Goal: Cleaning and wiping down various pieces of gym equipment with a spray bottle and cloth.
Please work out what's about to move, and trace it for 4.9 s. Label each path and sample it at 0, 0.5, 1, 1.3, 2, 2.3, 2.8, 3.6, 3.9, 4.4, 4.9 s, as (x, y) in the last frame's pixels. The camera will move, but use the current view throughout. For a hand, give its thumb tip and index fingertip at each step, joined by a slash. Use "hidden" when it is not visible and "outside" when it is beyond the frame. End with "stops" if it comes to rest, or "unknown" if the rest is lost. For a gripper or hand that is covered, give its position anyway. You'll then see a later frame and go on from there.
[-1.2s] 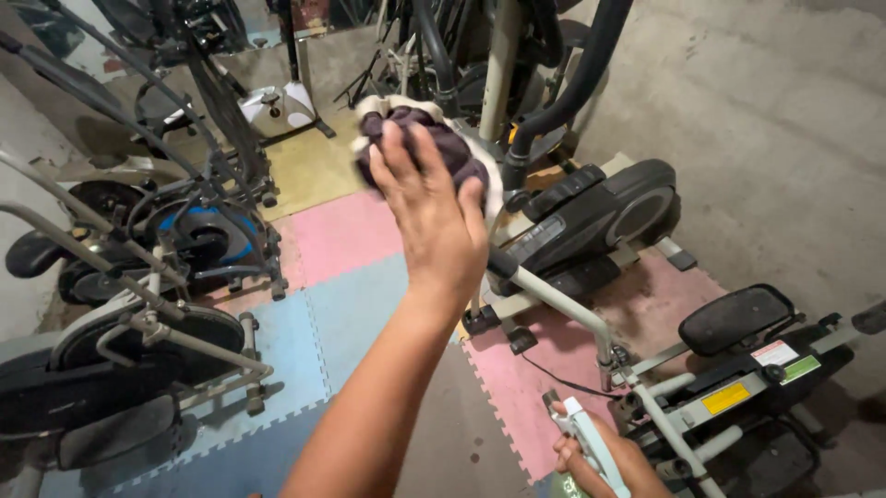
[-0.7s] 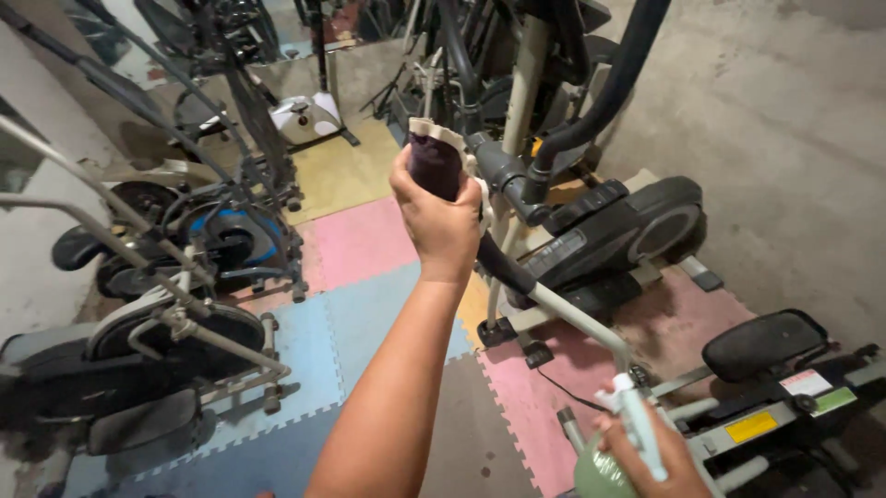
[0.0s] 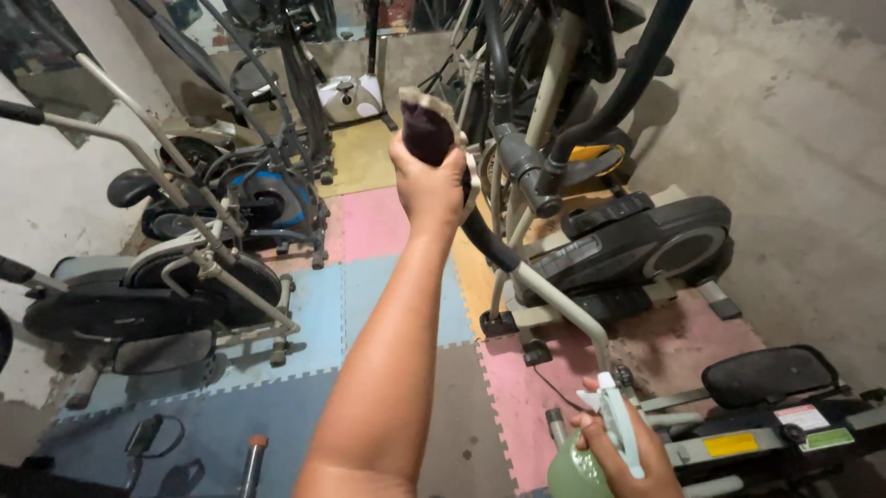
dark purple cloth with beige edge: (433, 134) (467, 211) (425, 192) (413, 146) (498, 240) (521, 260) (457, 181) (523, 271) (559, 318) (544, 291) (449, 276)
green spray bottle with white trigger: (592, 450) (536, 388) (513, 359) (539, 350) (584, 357) (587, 356) (608, 359) (610, 380) (633, 397) (624, 396) (570, 385)
left hand: (456, 155)/(409, 134) (484, 217)/(464, 198) (449, 189)/(403, 169) (439, 153)/(412, 144) (505, 239)/(496, 223) (523, 250)/(521, 247) (475, 177)/(442, 171) (520, 266)/(521, 271) (563, 312)/(561, 315) (545, 283)/(544, 286) (438, 289)/(447, 268)
right hand: (588, 430)/(586, 389) (534, 375)/(532, 340) (512, 343)/(510, 308) (537, 336)/(532, 303) (573, 347)/(559, 311) (581, 343)/(568, 306) (607, 348)/(599, 306) (608, 361)/(605, 330) (631, 380)/(632, 346) (621, 386)/(617, 346) (561, 376)/(548, 332)

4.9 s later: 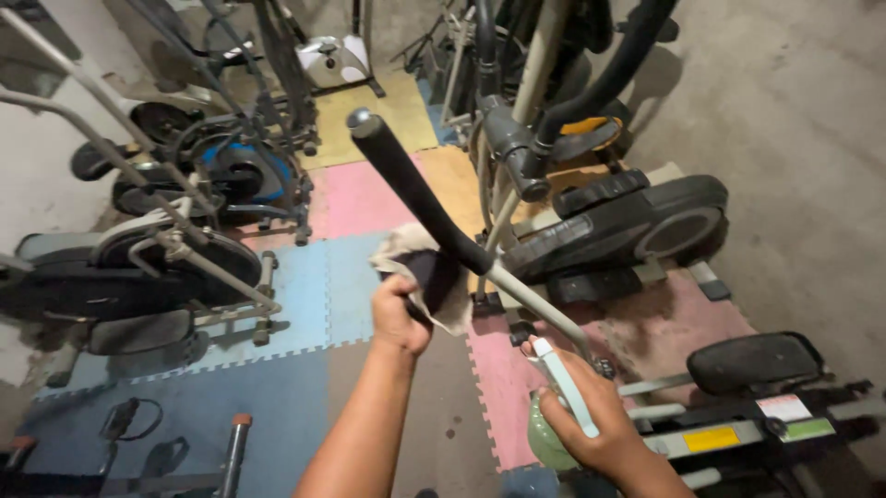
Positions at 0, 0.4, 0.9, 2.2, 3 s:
dark purple cloth with beige edge: (426, 274) (371, 271) (336, 271) (458, 232) (480, 340)
green spray bottle with white trigger: (556, 412) (521, 393) (492, 390) (559, 397) (558, 415)
left hand: (414, 289)/(424, 264) (364, 289)/(358, 287) (337, 288)/(337, 276) (470, 225)/(459, 217) (480, 314)/(483, 316)
right hand: (547, 400)/(534, 351) (509, 376)/(491, 338) (489, 389)/(463, 339) (556, 388)/(546, 339) (546, 405)/(530, 356)

